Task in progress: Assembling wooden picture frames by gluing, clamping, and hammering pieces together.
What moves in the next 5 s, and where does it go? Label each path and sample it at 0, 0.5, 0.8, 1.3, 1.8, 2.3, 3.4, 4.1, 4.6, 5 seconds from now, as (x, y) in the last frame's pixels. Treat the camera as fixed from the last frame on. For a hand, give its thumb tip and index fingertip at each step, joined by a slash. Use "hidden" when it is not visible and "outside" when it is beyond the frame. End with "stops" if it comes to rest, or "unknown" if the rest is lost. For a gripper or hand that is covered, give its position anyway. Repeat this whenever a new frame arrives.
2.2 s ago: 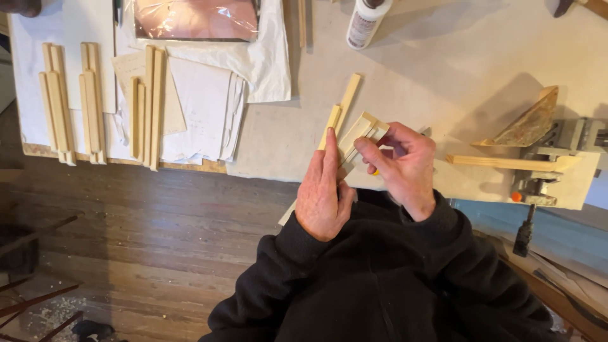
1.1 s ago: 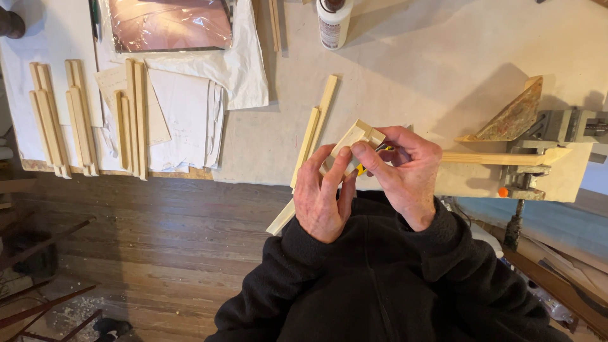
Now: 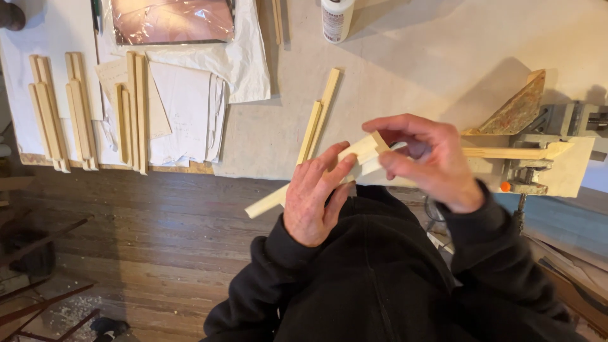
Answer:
long wooden molding strip: (314, 175) (303, 184) (300, 184) (297, 185) (290, 186) (293, 184) (296, 185) (296, 184) (299, 187) (293, 188)
short wooden molding strip: (336, 180) (327, 192) (324, 192) (321, 193) (316, 193) (318, 193) (322, 184) (322, 184) (323, 186) (315, 195)
left hand: (348, 186)/(351, 157) (341, 198)/(352, 171) (336, 198)/(348, 169) (333, 201)/(345, 173) (329, 199)/(338, 171) (332, 198)/(341, 171) (334, 184)/(338, 167) (335, 181)/(332, 165) (335, 193)/(331, 162) (346, 199)/(331, 170)
right hand: (381, 154)/(376, 119) (377, 146)/(367, 154) (383, 153)/(371, 155) (388, 151)/(371, 158) (389, 167)/(382, 160) (376, 189)/(378, 143) (356, 174)/(359, 154) (352, 167)/(355, 158) (360, 171)/(350, 125) (361, 198)/(349, 157)

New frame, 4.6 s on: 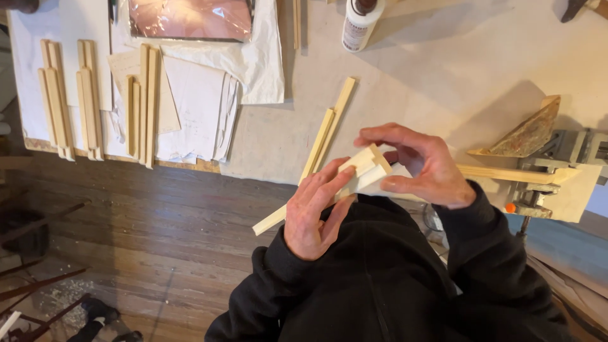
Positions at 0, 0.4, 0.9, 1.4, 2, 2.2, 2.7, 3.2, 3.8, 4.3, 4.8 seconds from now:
long wooden molding strip: (314, 191) (309, 192) (307, 195) (304, 197) (300, 198) (295, 199) (286, 201) (305, 199) (304, 197) (300, 194) (303, 192)
short wooden molding strip: (339, 191) (331, 201) (333, 203) (330, 206) (328, 206) (326, 204) (320, 204) (331, 212) (329, 210) (327, 203) (330, 194)
left hand: (349, 198)/(349, 167) (363, 206)/(351, 176) (365, 207)/(362, 181) (363, 205)/(362, 179) (363, 204)/(361, 185) (353, 206)/(365, 191) (353, 204)/(365, 192) (362, 221)/(361, 198) (358, 219)/(359, 195) (355, 205)/(358, 183) (363, 188)/(357, 173)
right hand: (378, 178)/(371, 130) (377, 206)/(368, 163) (382, 208)/(397, 171) (381, 196)/(394, 168) (403, 195)/(417, 165) (400, 187)/(381, 178) (390, 179)/(397, 178) (418, 178)/(406, 173) (411, 174)/(392, 174) (414, 192)/(396, 174) (372, 178)/(379, 168)

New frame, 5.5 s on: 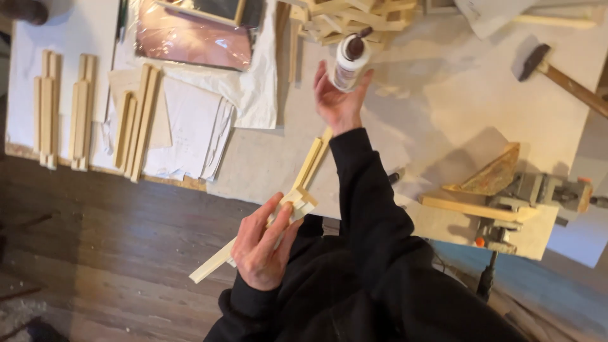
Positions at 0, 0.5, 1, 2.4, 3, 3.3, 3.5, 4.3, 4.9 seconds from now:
long wooden molding strip: (249, 237) (243, 228) (274, 201) (282, 204) (283, 206) (284, 207) (284, 207) (268, 222) (263, 223)
short wooden molding strip: (272, 233) (267, 222) (298, 201) (308, 211) (308, 213) (310, 214) (310, 214) (294, 222) (288, 223)
white glue bottle: (349, 65) (392, 96) hidden (484, 116) (484, 121) (485, 119) (485, 115) (404, 88) (368, 42)
left hand: (295, 221)/(287, 202) (289, 208)/(279, 190) (327, 193)/(318, 171) (341, 208)/(339, 183) (341, 210)/(339, 185) (342, 211)/(340, 186) (342, 211)/(341, 187) (321, 218)/(318, 194) (316, 217)/(311, 191)
right hand: (367, 62)/(322, 61) (377, 107)/(387, 91) (492, 109)/(516, 87) (512, 126)/(493, 92) (505, 122)/(495, 94) (504, 124)/(496, 94) (503, 124)/(507, 91) (390, 110)/(379, 73) (342, 82)/(341, 79)

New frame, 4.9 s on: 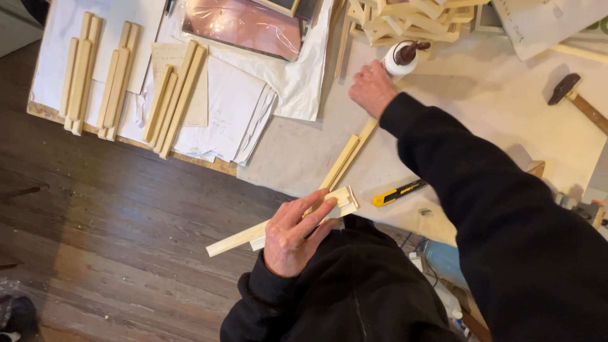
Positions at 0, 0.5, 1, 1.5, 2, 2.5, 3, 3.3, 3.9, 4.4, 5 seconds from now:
long wooden molding strip: (278, 221) (323, 216) (363, 236) (414, 266) (427, 278) (427, 278) (423, 275) (424, 272) (425, 269) (412, 263) (402, 238)
short wooden molding strip: (303, 225) (374, 244) (447, 287) outside outside outside outside outside outside outside (587, 325)
white glue bottle: (399, 60) (427, 93) stops
left hand: (330, 224)/(332, 198) (366, 240)/(379, 216) (407, 268)/(422, 244) (455, 303)/(476, 280) (470, 315)/(494, 292) (469, 314)/(492, 290) (469, 305)/(493, 283) (470, 303)/(494, 280) (463, 300)/(490, 278) (448, 292)/(471, 272) (427, 261)/(447, 246)
right hand: (364, 92)/(363, 90) (433, 236)/(417, 213) (468, 283)/(451, 269) (524, 292)/(512, 269) (537, 310)/(524, 287) (535, 322)/(520, 300) (518, 316)/(507, 298) (511, 324)/(503, 299) (544, 337)/(539, 310) (480, 304)/(459, 285) (394, 278)/(400, 262)

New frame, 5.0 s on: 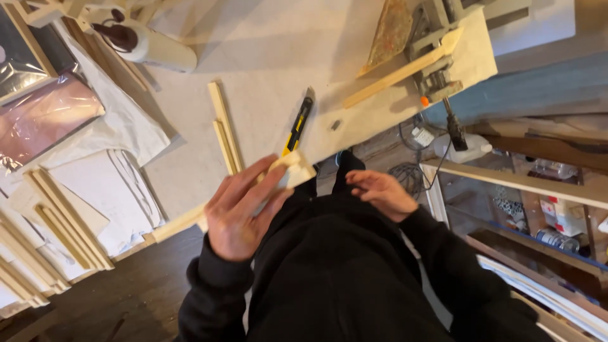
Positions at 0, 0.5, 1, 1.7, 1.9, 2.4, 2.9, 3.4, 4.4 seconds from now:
long wooden molding strip: (226, 198) (378, 126) outside outside outside outside outside outside outside
short wooden molding strip: (257, 199) (415, 145) (577, 21) outside outside outside outside outside (474, 41)
rusty triangular square: (392, 33) (392, 33) (392, 33) (392, 33) (438, 20) (459, 14) (455, 27) (446, 33) (454, 34)
left hand: (285, 192)/(278, 169) (425, 181)/(435, 163) (531, 91)/(555, 70) (452, 52)/(453, 42) (434, 31)/(428, 9) (454, 23)/outside (451, 33)/(449, 4) (442, 35)/(436, 14) (395, 102)/(405, 74)
right hand: (363, 200)/(357, 183) (415, 133)/(388, 100) (493, 23)/outside outside outside outside outside outside (469, 35)/(443, 5)

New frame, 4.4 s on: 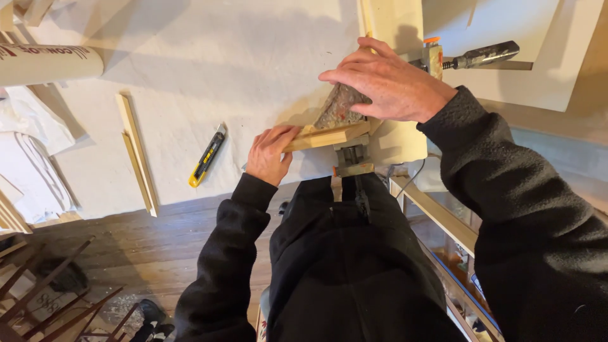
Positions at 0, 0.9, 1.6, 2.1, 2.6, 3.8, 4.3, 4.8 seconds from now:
long wooden molding strip: (368, 46) (375, 45) (398, 60) stops
short wooden molding strip: (321, 139) (335, 134) (335, 130) (354, 130) (354, 130) (351, 128) (350, 129) (340, 129)
rusty triangular square: (342, 103) (342, 100) (343, 84) (354, 86) (357, 83) (360, 82) (362, 81) (369, 81)
left hand: (287, 154)/(297, 129) (295, 153)/(305, 141) (340, 147)/(357, 127) (353, 146)/(361, 134) (353, 144)/(363, 135) (352, 145)/(365, 133) stops
right hand: (352, 111)/(324, 76) (353, 109)/(329, 74) (361, 100)/(345, 74) (357, 210)/(375, 198) (368, 211)/(369, 200) (367, 212)/(369, 203) (371, 208)/(371, 198) (380, 198)/(358, 196)

